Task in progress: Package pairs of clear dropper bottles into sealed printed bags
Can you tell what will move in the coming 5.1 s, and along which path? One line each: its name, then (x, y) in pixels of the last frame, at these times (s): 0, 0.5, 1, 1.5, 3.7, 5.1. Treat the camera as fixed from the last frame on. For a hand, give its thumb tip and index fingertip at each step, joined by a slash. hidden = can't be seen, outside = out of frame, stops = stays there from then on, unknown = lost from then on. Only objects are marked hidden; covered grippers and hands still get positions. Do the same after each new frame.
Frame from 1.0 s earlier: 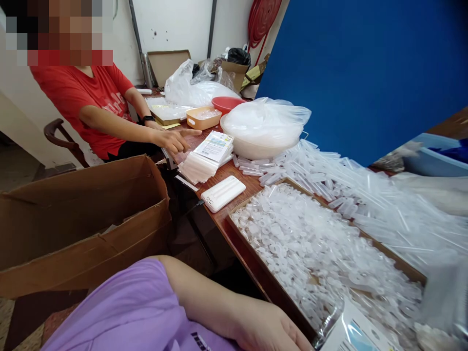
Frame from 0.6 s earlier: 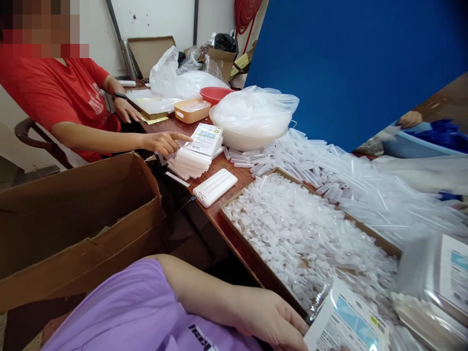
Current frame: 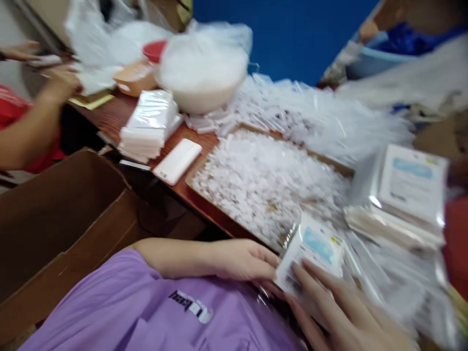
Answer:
clear printed bag of dropper bottles: (313, 255) (330, 271) (340, 271) (346, 275) (350, 279) (336, 281)
left hand: (280, 282)/(302, 289) (311, 299)/(319, 302) (303, 289)/(312, 296) (308, 297)/(328, 308) (307, 297)/(313, 299) (335, 317)/(325, 301)
right hand: (296, 301)/(291, 269) (304, 305)/(302, 277) (288, 328)/(297, 304) (304, 327)/(299, 324) outside (371, 344)/outside

